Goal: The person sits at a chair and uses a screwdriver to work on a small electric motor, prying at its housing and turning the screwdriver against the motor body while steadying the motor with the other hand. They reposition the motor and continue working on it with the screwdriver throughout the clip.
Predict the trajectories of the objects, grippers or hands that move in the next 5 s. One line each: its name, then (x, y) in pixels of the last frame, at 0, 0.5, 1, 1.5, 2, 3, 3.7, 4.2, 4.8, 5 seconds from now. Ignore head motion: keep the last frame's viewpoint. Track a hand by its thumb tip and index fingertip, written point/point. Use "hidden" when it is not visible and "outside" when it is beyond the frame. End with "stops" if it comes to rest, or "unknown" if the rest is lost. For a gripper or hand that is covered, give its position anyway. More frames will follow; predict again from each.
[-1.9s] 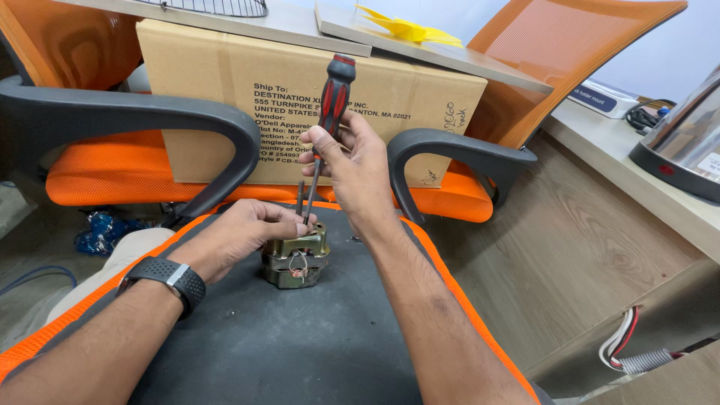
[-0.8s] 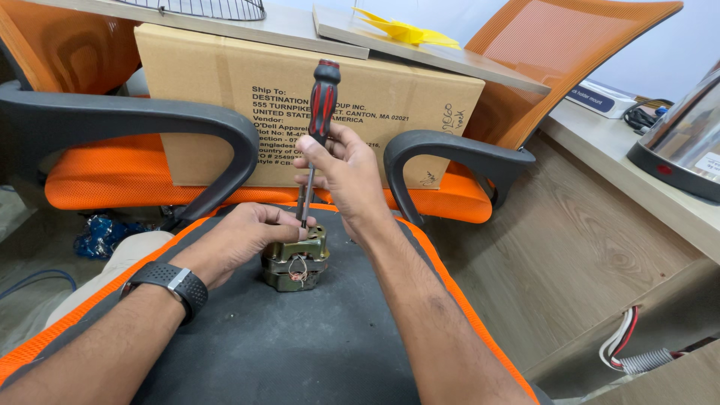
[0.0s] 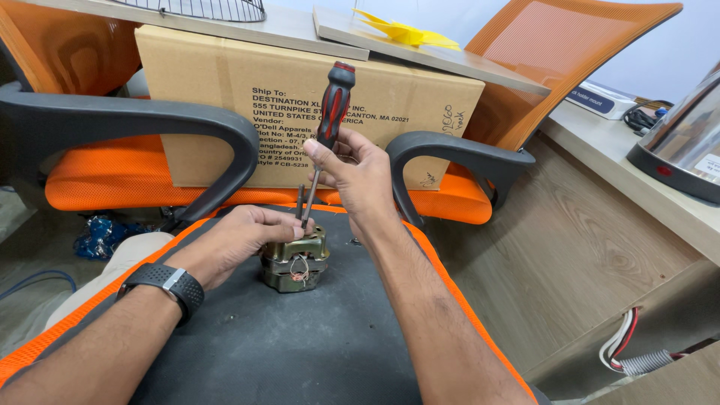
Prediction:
red and black screwdriver: (323, 146) (322, 148) (332, 149) (330, 143) (338, 142) (318, 151) (322, 150) (317, 149) (329, 150) (340, 153)
left hand: (301, 230)/(311, 232) (306, 235)/(308, 236) (304, 231)/(313, 235) (310, 235)/(308, 237) (306, 231)/(312, 235) (292, 234)/(310, 233) (286, 237)/(307, 233) (293, 232)/(313, 231) (304, 233)/(311, 236) (305, 232)/(310, 235)
right hand: (310, 147)/(317, 134) (307, 150)/(312, 138) (315, 145)/(317, 136) (326, 138)/(325, 125) (333, 133)/(337, 120) (310, 151)/(317, 128) (317, 146)/(319, 128) (309, 145)/(314, 127) (320, 148)/(319, 133) (332, 151)/(345, 140)

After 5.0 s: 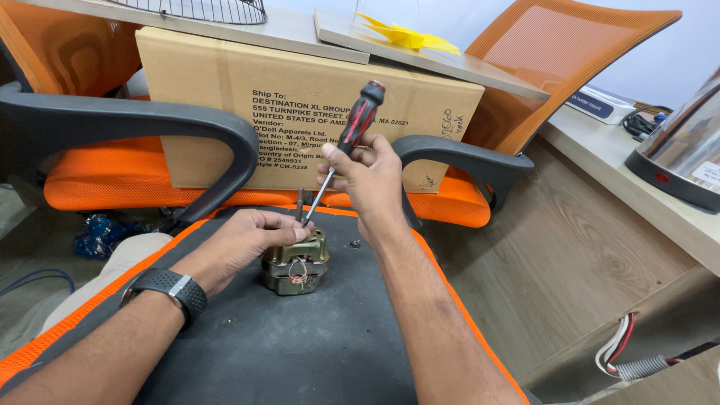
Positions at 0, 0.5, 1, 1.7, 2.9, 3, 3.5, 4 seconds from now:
red and black screwdriver: (340, 154) (344, 232) stops
left hand: (304, 233)/(309, 236) (299, 236)/(308, 240) (302, 236)/(297, 234) (299, 231)/(301, 233) (301, 234)/(288, 237) (298, 233)/(291, 231) (302, 233)/(275, 241) (296, 231)/(295, 231)
right hand: (331, 152)/(344, 141) (310, 209)/(314, 223) (307, 229)/(312, 226) (304, 231)/(310, 226) stops

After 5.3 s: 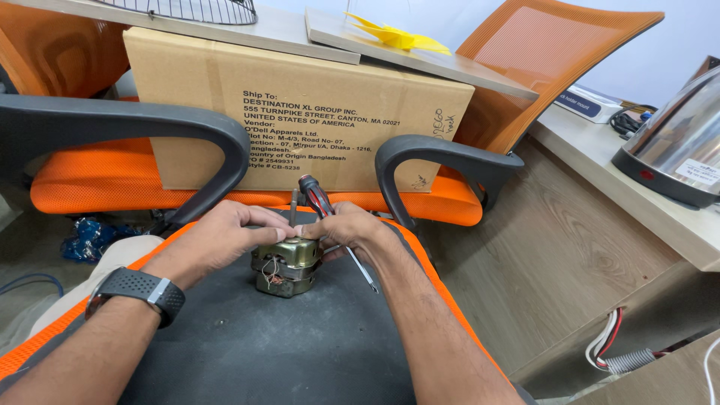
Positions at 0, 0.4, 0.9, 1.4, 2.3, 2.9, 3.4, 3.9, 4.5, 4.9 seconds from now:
red and black screwdriver: (338, 232) (338, 231) (338, 230) (337, 229) (337, 222) (328, 213) stops
left hand: (288, 236)/(295, 236) (293, 234)/(288, 236) (282, 228)/(289, 230) (288, 233)/(285, 236) (288, 229)/(285, 233) (293, 225)/(288, 225) (283, 223)/(281, 230) (290, 221)/(283, 225) (296, 225)/(282, 229) (294, 222)/(279, 223)

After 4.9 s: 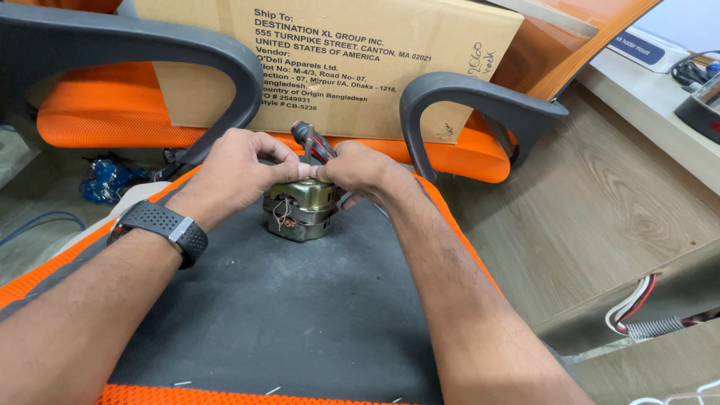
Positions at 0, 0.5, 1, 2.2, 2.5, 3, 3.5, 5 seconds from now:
small metal electric motor: (300, 207) (300, 210) (300, 210) (300, 212) (298, 212) (301, 209) (301, 209) (300, 191)
left hand: (309, 172)/(293, 173) (311, 176)/(292, 178) (303, 177)/(297, 180) (302, 181)/(292, 177) (308, 178)/(291, 178) (303, 182)/(292, 174) (297, 153)/(284, 157) (263, 148)/(274, 153)
right hand: (313, 174)/(324, 174) (313, 175)/(322, 177) (313, 174)/(321, 178) (313, 177)/(324, 179) (313, 177)/(323, 179) (300, 154)/(298, 169) (292, 165)/(304, 173) (305, 199)/(308, 167)

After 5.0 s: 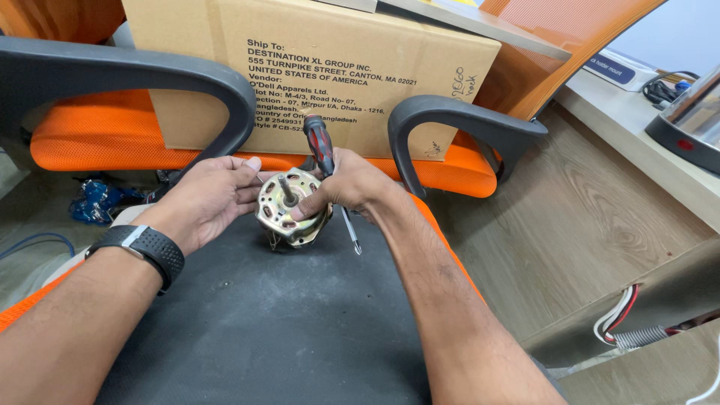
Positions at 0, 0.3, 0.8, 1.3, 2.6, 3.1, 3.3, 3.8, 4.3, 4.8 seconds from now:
red and black screwdriver: (334, 183) (336, 184) (340, 187) (331, 193) (333, 186) (370, 120) (370, 116) (362, 105) (365, 114) (388, 149)
small metal electric motor: (292, 208) (293, 208) (296, 207) (298, 213) (299, 210) (323, 145) (321, 137) (314, 128) (315, 132) (336, 139)
small metal screw: hidden hidden (260, 178) hidden (266, 181) hidden hidden hidden hidden (275, 142)
left hand: (256, 166)/(266, 170) (264, 165)/(268, 172) (257, 161)/(266, 167) (266, 164)/(271, 174) (265, 165)/(275, 170) (275, 137)/(297, 138) (272, 130)/(293, 133) (264, 121)/(282, 127) stops
right hand: (298, 216)/(301, 184) (299, 215)/(301, 180) (307, 204)/(318, 180) (280, 176)/(283, 177) (282, 184)/(307, 184) (308, 110)/(356, 97) (306, 98)/(356, 74) (289, 105)/(348, 72) (296, 100)/(345, 77) (373, 100)/(350, 118)

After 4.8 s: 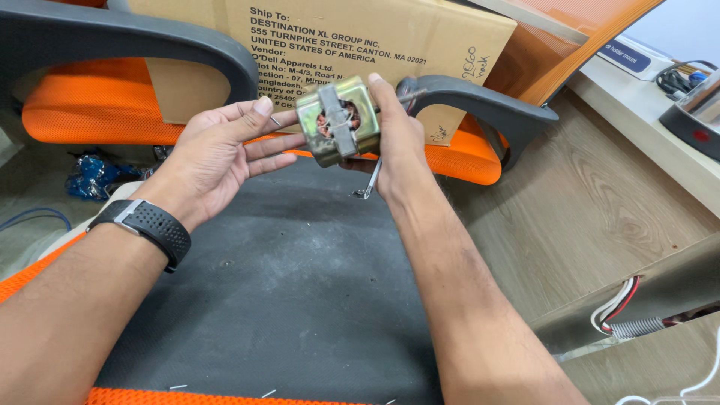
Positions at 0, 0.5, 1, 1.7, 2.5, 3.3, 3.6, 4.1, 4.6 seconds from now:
red and black screwdriver: (391, 133) (377, 183) (374, 153) (372, 169) (368, 177) (366, 180) (360, 174) (373, 164) (367, 124)
small metal electric motor: (339, 120) (343, 127) (330, 176) (343, 205) (342, 210) (342, 208) (338, 212) (332, 211) (331, 211)
small metal screw: (276, 121) (282, 123) (271, 134) (302, 195) hidden hidden hidden hidden hidden
left hand: (263, 98)/(286, 108) (270, 101)/(289, 113) (267, 113)/(274, 115) (296, 186)/(299, 178) (314, 203)/(313, 196) (317, 202)/(312, 203) (324, 215)/(305, 173) (324, 217)/(328, 177) (323, 215)/(326, 176)
right hand: (378, 81)/(353, 100) (363, 121)/(330, 124) (326, 116)/(331, 133) (325, 169)/(351, 169) (331, 173)/(343, 176) (334, 172)/(344, 178) (332, 176)/(340, 174) (342, 132)/(346, 152) (366, 86)/(363, 103)

